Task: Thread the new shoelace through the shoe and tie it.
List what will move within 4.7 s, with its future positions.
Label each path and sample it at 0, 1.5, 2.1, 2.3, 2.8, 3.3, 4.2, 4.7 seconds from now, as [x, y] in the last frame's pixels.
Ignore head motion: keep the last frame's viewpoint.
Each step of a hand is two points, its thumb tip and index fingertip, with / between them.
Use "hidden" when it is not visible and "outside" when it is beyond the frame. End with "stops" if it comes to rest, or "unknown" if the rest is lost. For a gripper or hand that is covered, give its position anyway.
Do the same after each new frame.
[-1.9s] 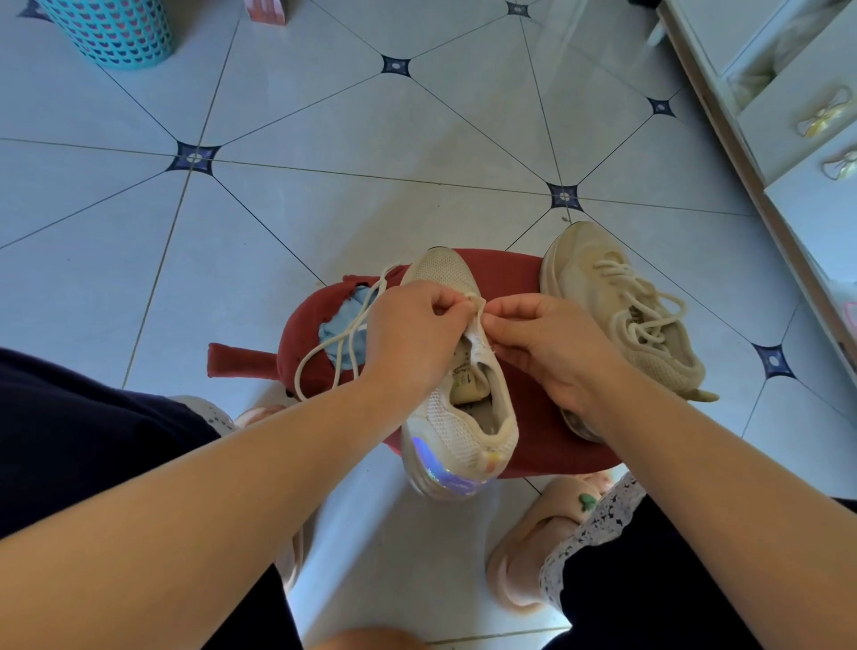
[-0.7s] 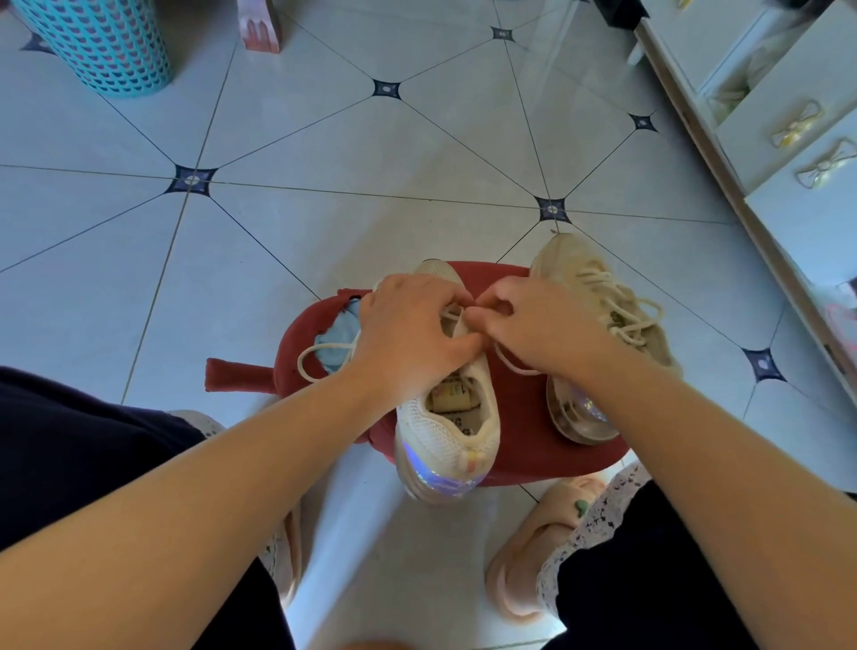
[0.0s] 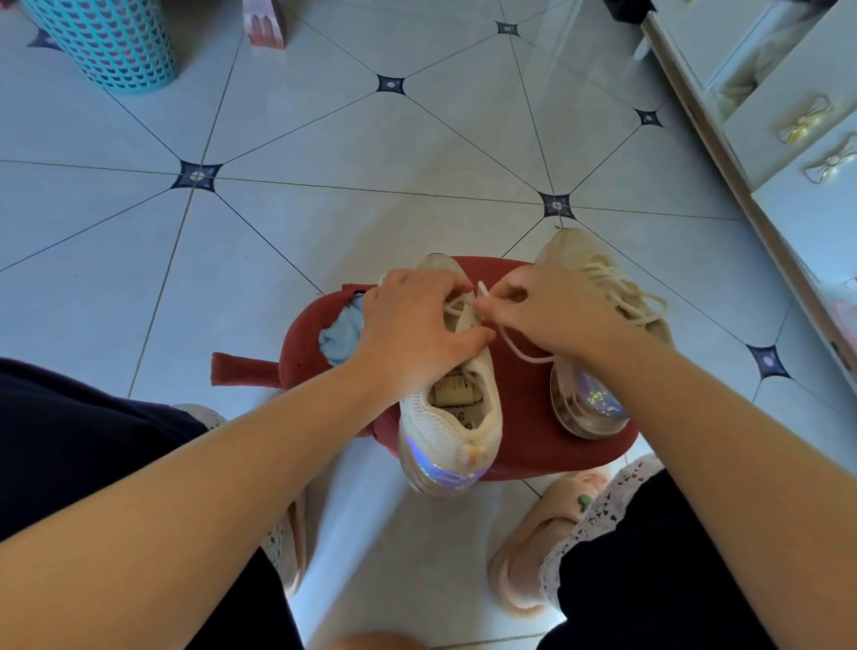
white shoelace: [485, 302] [485, 304] [442, 291] [437, 288] [428, 287] [406, 277] [422, 283] [449, 296]
left hand: [496, 324]/[476, 282] [469, 337]/[421, 266] [396, 285]/[383, 264] [414, 302]/[397, 257] [412, 303]/[372, 279] [316, 214]/[277, 258] [332, 292]/[343, 287] [464, 343]/[431, 317]
right hand: [469, 292]/[487, 302] [577, 225]/[577, 231] [495, 291]/[503, 271] [484, 289]/[482, 271] [479, 294]/[481, 298] [481, 295]/[482, 299] [478, 295]/[480, 304] [474, 270]/[439, 261]

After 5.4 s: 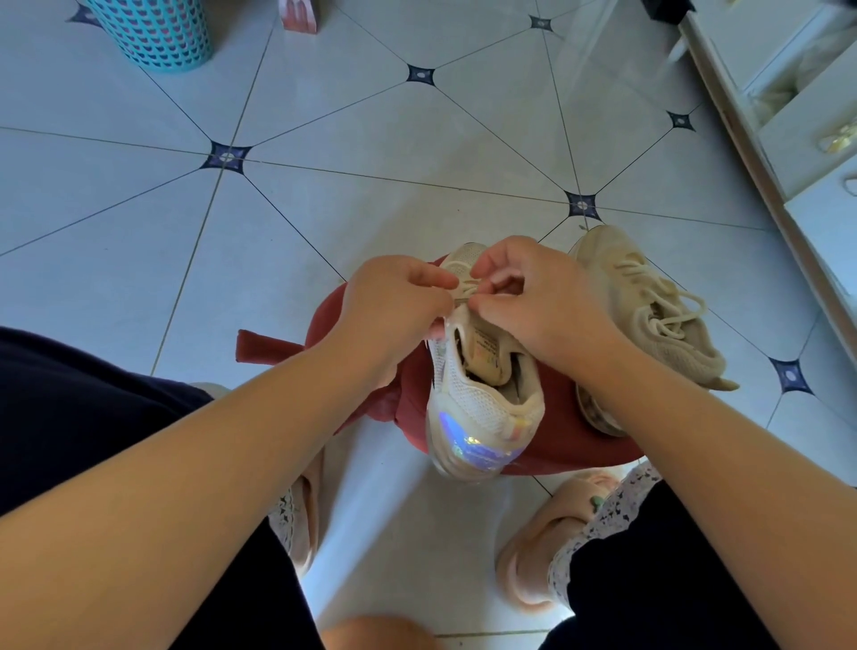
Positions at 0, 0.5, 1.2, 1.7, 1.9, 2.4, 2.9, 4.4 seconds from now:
white shoelace: [463, 283] [465, 294] [451, 286] [437, 307] [449, 305] [420, 309] [446, 314] [407, 312]
left hand: [443, 307]/[460, 285] [454, 297]/[462, 287] [444, 297]/[438, 286] [439, 277]/[436, 283] [451, 276]/[442, 293] [441, 218]/[428, 242] [440, 317]/[415, 331] [414, 253]/[379, 262]
right hand: [470, 295]/[469, 276] [474, 300]/[469, 285] [452, 290]/[440, 279] [461, 314]/[449, 293] [457, 322]/[449, 298] [449, 330]/[443, 301] [454, 326]/[445, 302] [443, 327]/[440, 304]

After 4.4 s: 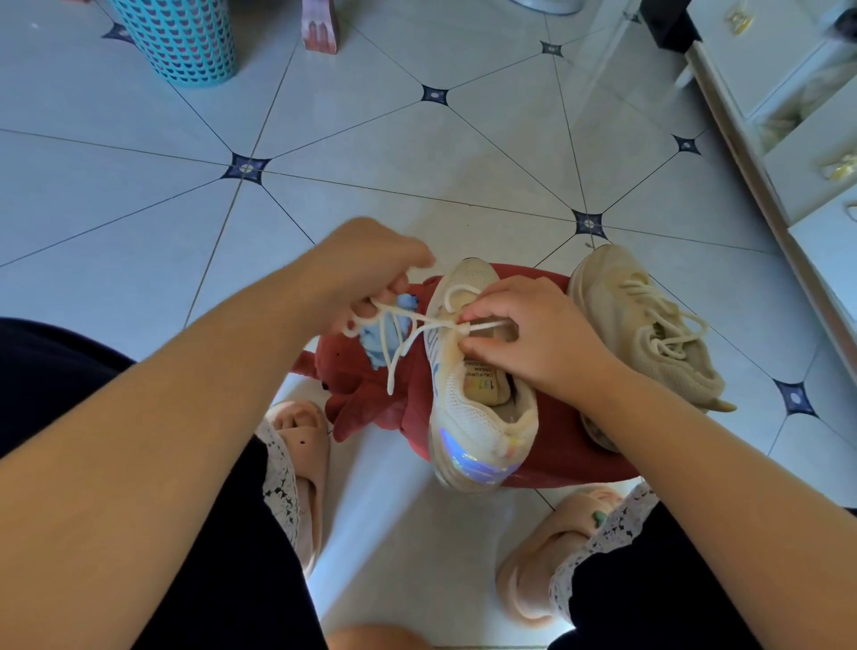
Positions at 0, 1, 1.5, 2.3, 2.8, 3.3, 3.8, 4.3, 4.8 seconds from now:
white shoelace: [422, 320] [463, 307] [484, 295] [503, 310] [498, 304] [517, 315] [503, 295] [512, 299] [515, 300]
left hand: [430, 266]/[398, 272] [477, 280]/[485, 266] [459, 292]/[451, 293] [516, 281]/[520, 233] [517, 299]/[520, 243] [524, 313]/[525, 310] [491, 289]/[493, 298] [492, 300]/[493, 302] [506, 307]/[516, 303]
right hand: [455, 336]/[452, 314] [503, 283]/[491, 270] [533, 259]/[530, 265] [499, 263]/[498, 270] [495, 280]/[497, 272] [515, 312]/[518, 298] [495, 329]/[506, 305] [519, 330]/[510, 306] [522, 331]/[517, 303]

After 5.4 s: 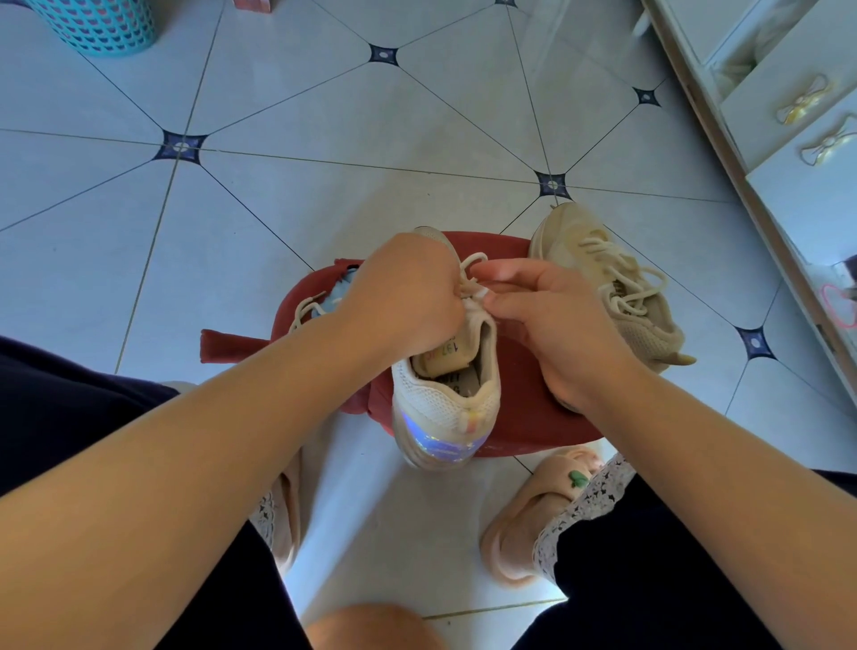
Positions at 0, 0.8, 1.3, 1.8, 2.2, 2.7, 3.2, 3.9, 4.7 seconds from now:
white shoelace: [469, 269] [468, 272] [468, 273] [472, 279] [491, 285] [494, 288] [490, 287] [491, 262] [476, 274]
left hand: [446, 283]/[441, 299] [469, 282]/[455, 308] [471, 289]/[468, 298] [503, 298]/[493, 266] [502, 299]/[488, 269] [495, 307]/[483, 274] [493, 304]/[481, 273] [495, 309]/[481, 275] [486, 312]/[473, 261]
right hand: [480, 303]/[471, 271] [471, 302]/[466, 276] [467, 305]/[465, 283] [488, 288]/[479, 269] [603, 217]/[601, 188] [631, 181]/[600, 177] [610, 206]/[596, 212] [475, 278]/[483, 268] [485, 292]/[485, 284]

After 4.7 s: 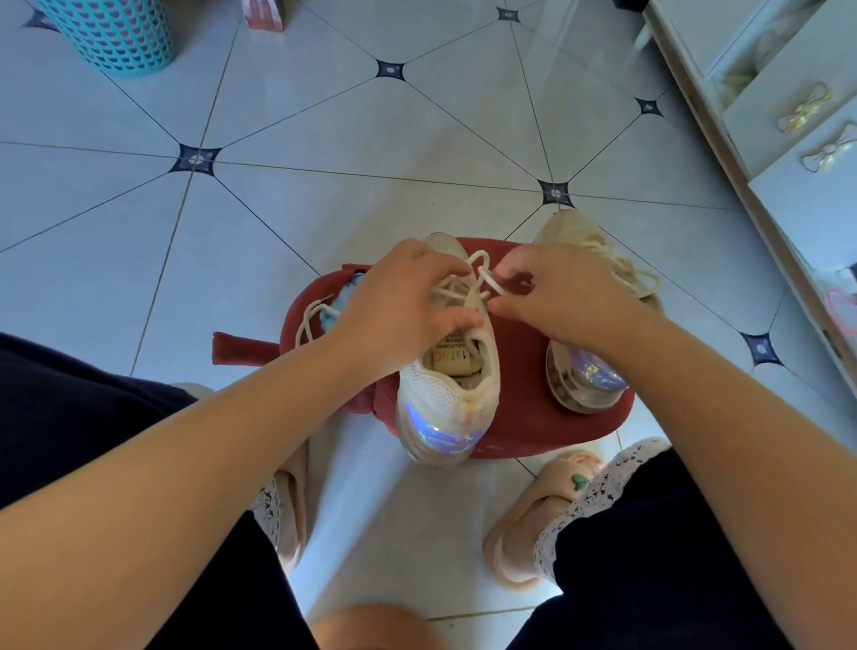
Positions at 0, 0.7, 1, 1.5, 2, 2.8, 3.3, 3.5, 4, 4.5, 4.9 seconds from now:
white sneaker with iridescent heel: [449, 352] [448, 349] [446, 349] [446, 350] [449, 351] [447, 350] [448, 351] [449, 351] [429, 341] [435, 341] [440, 330]
white shoelace: [475, 277] [441, 284] [433, 279] [426, 274] [428, 280] [418, 275] [427, 280] [387, 316] [416, 280] [434, 275] [427, 265]
left hand: [485, 313]/[473, 265] [444, 320]/[423, 245] [441, 302]/[411, 263] [433, 306]/[416, 275] [427, 299]/[429, 271] [398, 277]/[396, 254] [425, 291]/[418, 298] [400, 232]/[407, 249] [379, 198]/[376, 226] [429, 273]/[405, 276] [400, 266]/[394, 284]
right hand: [484, 294]/[485, 286] [453, 279]/[420, 275] [460, 288]/[445, 285] [429, 299]/[430, 294] [427, 285]/[414, 262] [406, 297]/[413, 286] [419, 305]/[427, 280] [427, 299]/[432, 274] [447, 296]/[443, 270] [470, 283]/[461, 282] [488, 281]/[477, 276]

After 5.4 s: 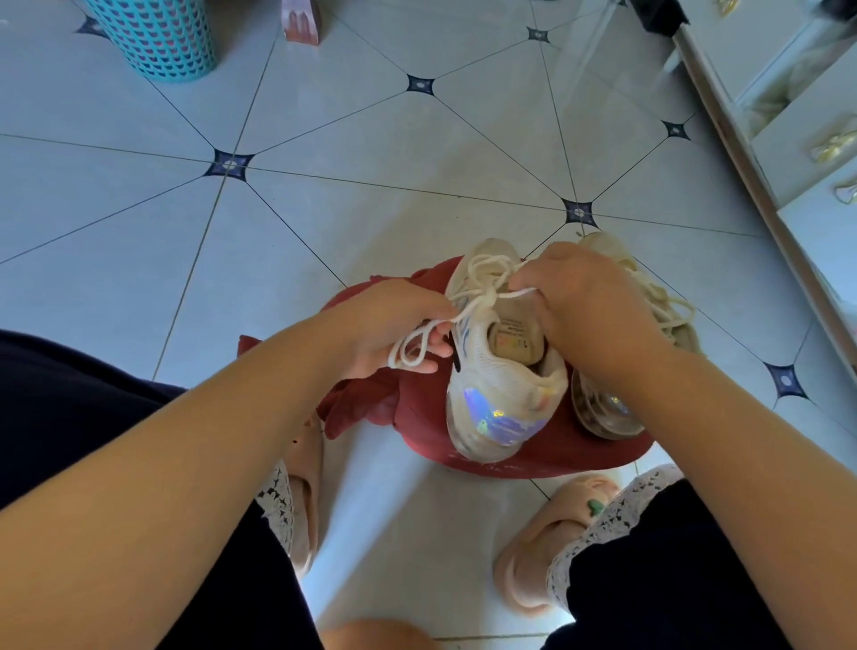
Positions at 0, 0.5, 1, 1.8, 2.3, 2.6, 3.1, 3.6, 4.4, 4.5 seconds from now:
white shoelace: [473, 299] [471, 282] [506, 273] [540, 287] [551, 282] [551, 281] [538, 279] stops
left hand: [459, 316]/[452, 332] [463, 226]/[478, 239] [490, 246]/[479, 275] [535, 280]/[537, 220] [542, 281]/[538, 261] [548, 284]/[546, 286] [528, 283]/[524, 279] [534, 283]/[533, 287] stops
right hand: [531, 289]/[508, 284] [524, 297]/[493, 283] [550, 249]/[548, 249] [547, 257]/[518, 260] [579, 285]/[559, 273] [546, 296]/[562, 287] [540, 298]/[537, 307] [536, 297]/[530, 298] [535, 310]/[536, 301] [532, 308]/[532, 306]

